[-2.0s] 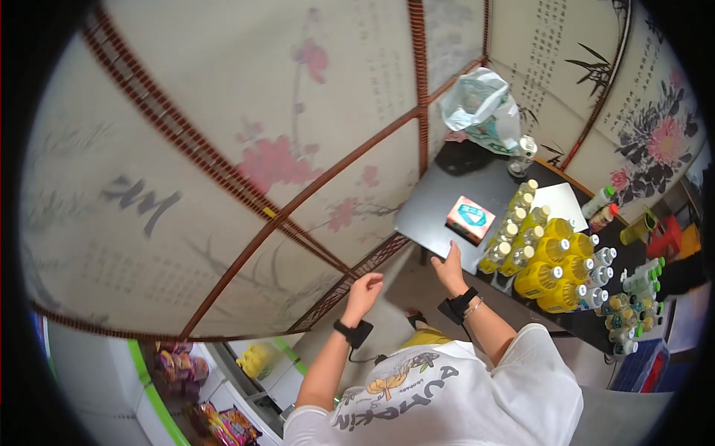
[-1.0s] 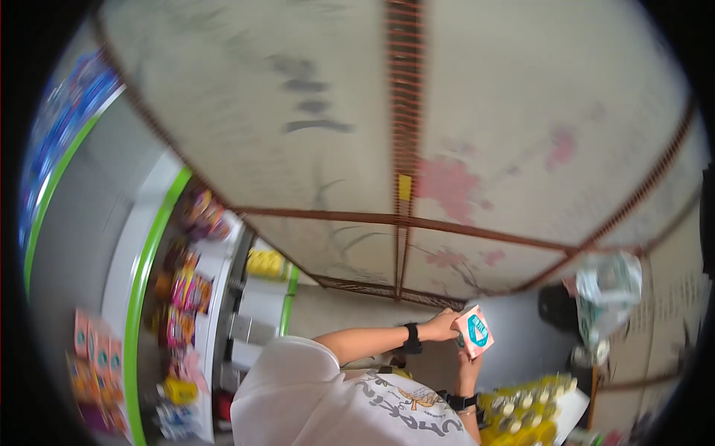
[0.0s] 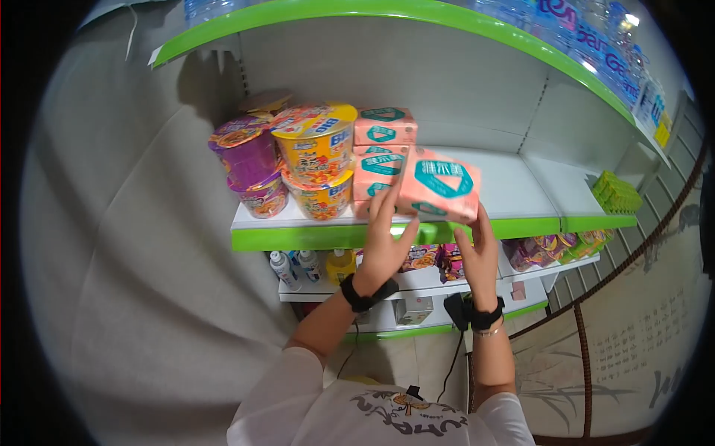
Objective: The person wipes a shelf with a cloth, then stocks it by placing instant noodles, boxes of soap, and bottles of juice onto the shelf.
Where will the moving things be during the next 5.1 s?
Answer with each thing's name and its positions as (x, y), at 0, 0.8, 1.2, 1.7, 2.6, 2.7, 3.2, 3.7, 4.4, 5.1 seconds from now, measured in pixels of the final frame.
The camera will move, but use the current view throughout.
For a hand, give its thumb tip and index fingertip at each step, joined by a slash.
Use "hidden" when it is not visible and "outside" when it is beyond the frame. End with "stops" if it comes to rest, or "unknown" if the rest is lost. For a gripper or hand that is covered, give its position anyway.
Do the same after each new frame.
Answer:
pink tissue pack with teal logo: (439, 185) (391, 153) stops
small yellow juice bottle: outside outside outside outside outside outside outside (568, 341) (458, 142) (421, 133)
left hand: (414, 222)/(399, 184) (387, 194)/(356, 163) (402, 236)/(398, 211) (490, 370)/(496, 367) outside outside outside (546, 354)/(558, 333) (451, 159)/(448, 147) (428, 142)/(428, 135)
right hand: (458, 230)/(476, 203) (415, 185)/(431, 155) (448, 217)/(461, 193) (501, 412)/(510, 408) outside outside outside (553, 357)/(565, 342) (462, 156)/(459, 157) (427, 142)/(423, 148)

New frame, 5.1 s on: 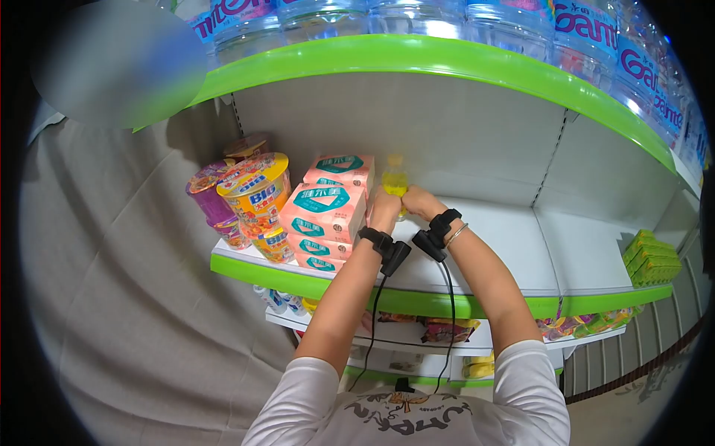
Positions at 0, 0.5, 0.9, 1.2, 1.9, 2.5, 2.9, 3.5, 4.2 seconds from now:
small yellow juice bottle: hidden hidden hidden hidden hidden hidden hidden outside (405, 221)
left hand: (397, 194)/(400, 185) (424, 253)/(429, 225) (414, 354)/(426, 349) (416, 416)/(425, 416) outside unknown
right hand: (394, 194)/(393, 200) (432, 223)/(430, 208) (458, 361)/(463, 348) outside/(441, 445) unknown

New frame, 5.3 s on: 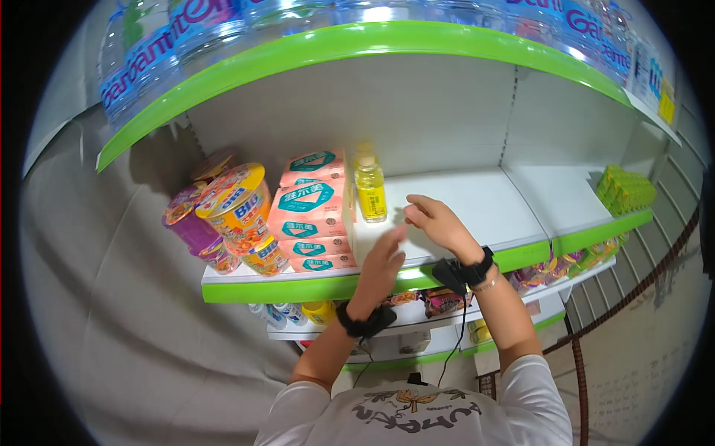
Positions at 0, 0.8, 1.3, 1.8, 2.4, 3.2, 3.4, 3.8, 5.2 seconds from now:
small yellow juice bottle: hidden hidden hidden hidden outside (390, 240) (377, 222) (371, 196) hidden
left hand: (402, 254)/(401, 229) outside outside unknown
right hand: (408, 212)/(408, 202) outside outside unknown

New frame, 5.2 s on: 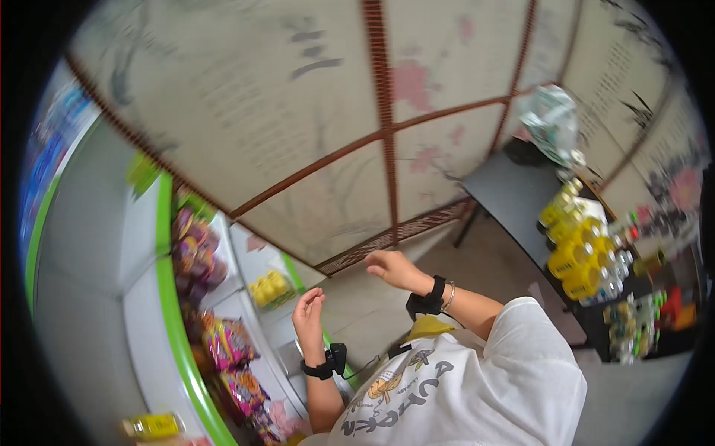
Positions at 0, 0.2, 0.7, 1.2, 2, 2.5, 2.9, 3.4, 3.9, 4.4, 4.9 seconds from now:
small yellow juice bottle: (552, 213) (552, 213) (552, 213) (550, 213) (353, 249) (163, 404) (152, 418) (159, 424) stops
left hand: (317, 298)/(317, 290) (399, 257)/(400, 251) (533, 210)/(533, 203) (544, 217)/(550, 202) (371, 269)/(339, 260) (190, 414)/(160, 428) (167, 415)/(151, 436) (169, 417)/(159, 436) (176, 418)/(163, 431) (243, 358)/(230, 350) (424, 243)/(424, 236)
right hand: (370, 269)/(368, 262) (466, 238)/(466, 232) (547, 220)/(562, 220) (543, 216)/(558, 212) (378, 269)/(357, 242) (188, 403)/(156, 392) (167, 413)/(141, 408) (172, 415)/(147, 414) (177, 420)/(149, 412) (266, 333)/(251, 319) (471, 234)/(478, 216)

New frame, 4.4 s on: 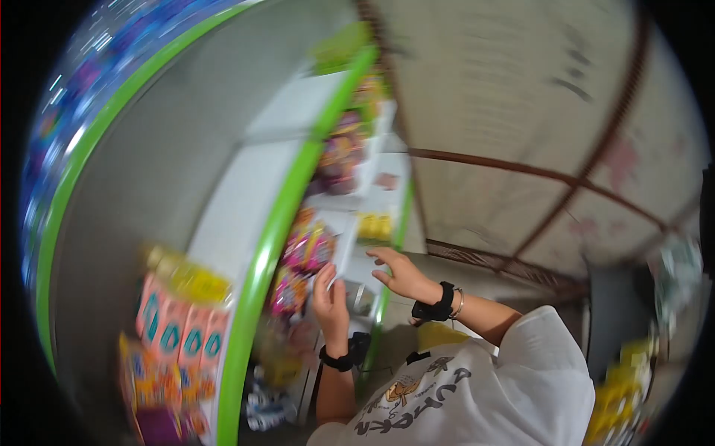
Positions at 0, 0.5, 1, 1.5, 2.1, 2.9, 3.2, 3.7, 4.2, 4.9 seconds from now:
small yellow juice bottle: (622, 371) (622, 371) (622, 371) (626, 366) (604, 291) (214, 215) (194, 216) (179, 224) (168, 237) (172, 240)
left hand: (338, 282)/(331, 267) (547, 298)/(549, 292) (619, 350)/(623, 345) (622, 363)/(631, 357) (600, 299)/(602, 279) (248, 236)/(201, 225) (216, 223)/(193, 216) (189, 226)/(181, 226) (190, 239)/(179, 247) (250, 229)/(246, 215)
right hand: (375, 275)/(370, 253) (576, 318)/(590, 309) (612, 364)/(616, 379) (617, 363)/(624, 375) (594, 313)/(605, 295) (239, 221)/(227, 200) (211, 220)/(209, 209) (191, 227)/(188, 213) (177, 241)/(173, 223) (213, 180)/(207, 174)

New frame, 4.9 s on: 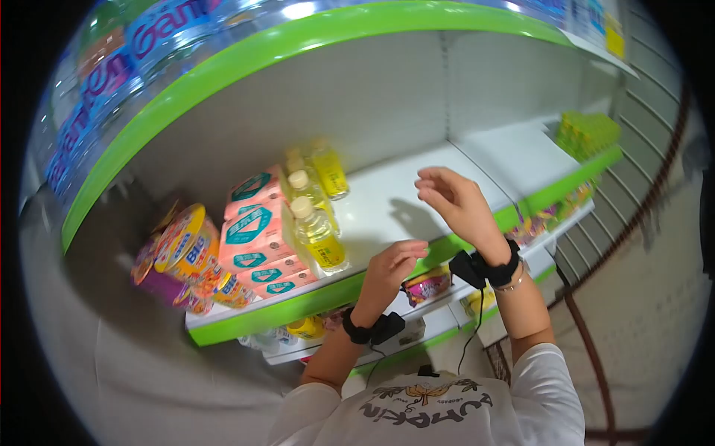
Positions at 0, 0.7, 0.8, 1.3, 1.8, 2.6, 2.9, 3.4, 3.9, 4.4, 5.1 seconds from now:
small yellow juice bottle: hidden hidden hidden hidden hidden outside (487, 377) (365, 210) (343, 176) (334, 177) (338, 192)
left hand: (413, 261)/(420, 244) outside outside unknown
right hand: (425, 192)/(422, 176) outside outside unknown

